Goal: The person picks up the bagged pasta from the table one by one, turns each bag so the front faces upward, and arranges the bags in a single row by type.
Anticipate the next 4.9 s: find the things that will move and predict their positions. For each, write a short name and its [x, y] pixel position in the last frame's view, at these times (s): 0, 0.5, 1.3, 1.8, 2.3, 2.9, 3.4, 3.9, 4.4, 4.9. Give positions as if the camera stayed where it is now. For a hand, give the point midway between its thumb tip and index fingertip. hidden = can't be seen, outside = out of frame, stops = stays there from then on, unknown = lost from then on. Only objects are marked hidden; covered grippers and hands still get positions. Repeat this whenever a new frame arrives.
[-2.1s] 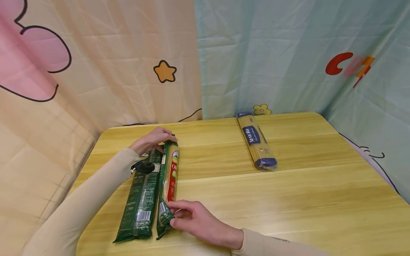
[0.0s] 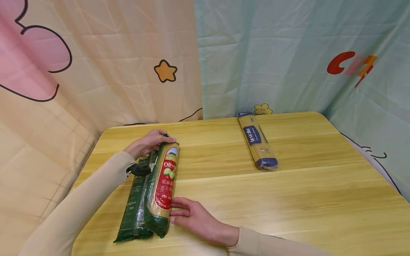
right hand: [167, 211] [167, 210] [170, 209] [170, 209] [173, 206] [176, 205] [176, 205] [173, 209] [176, 208] [177, 207]

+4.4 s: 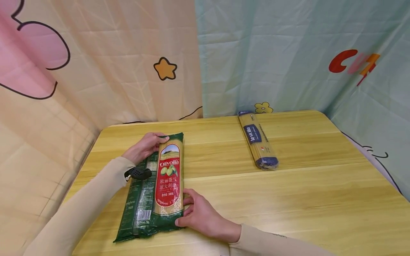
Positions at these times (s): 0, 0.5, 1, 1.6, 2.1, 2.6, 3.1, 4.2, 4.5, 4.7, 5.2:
green Olivoila spaghetti bag: [169, 178] [169, 178] [170, 179] [177, 170] [188, 159] [203, 151] [214, 146] [224, 142] stops
left hand: [167, 138] [167, 138] [167, 138] [172, 130] [181, 121] [193, 117] [201, 113] [207, 116] stops
right hand: [175, 207] [177, 206] [177, 204] [185, 193] [197, 181] [212, 173] [225, 166] [235, 159] stops

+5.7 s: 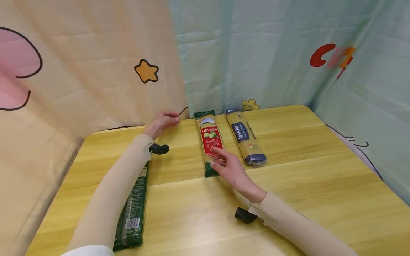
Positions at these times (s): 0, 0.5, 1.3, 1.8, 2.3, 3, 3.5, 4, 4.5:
green Olivoila spaghetti bag: [135, 199] [135, 199] [135, 199] [117, 203] [115, 202] [117, 201] [118, 199] [123, 198] [119, 199]
left hand: [176, 117] [155, 129] [147, 151] [145, 152] [141, 150] [140, 146] [141, 145] stops
right hand: [210, 157] [177, 176] [149, 204] [150, 207] [149, 209] [146, 216] [145, 216] [145, 214] [139, 215]

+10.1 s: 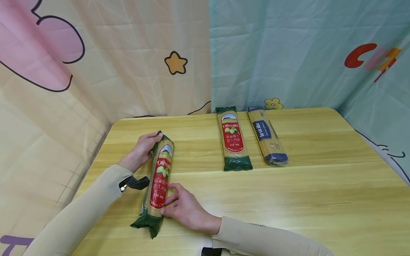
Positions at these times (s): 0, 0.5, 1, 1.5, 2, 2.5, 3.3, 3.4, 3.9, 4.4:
green Olivoila spaghetti bag: [158, 181] [158, 183] [158, 184] [157, 185] [155, 185] [155, 184] [157, 181] [157, 181] [160, 176] [167, 159]
left hand: [160, 135] [157, 139] [160, 139] [161, 143] [162, 145] [161, 143] [158, 140] [158, 141] [159, 136] [160, 121]
right hand: [160, 199] [162, 200] [163, 201] [162, 201] [162, 202] [163, 204] [165, 205] [165, 205] [166, 200] [173, 180]

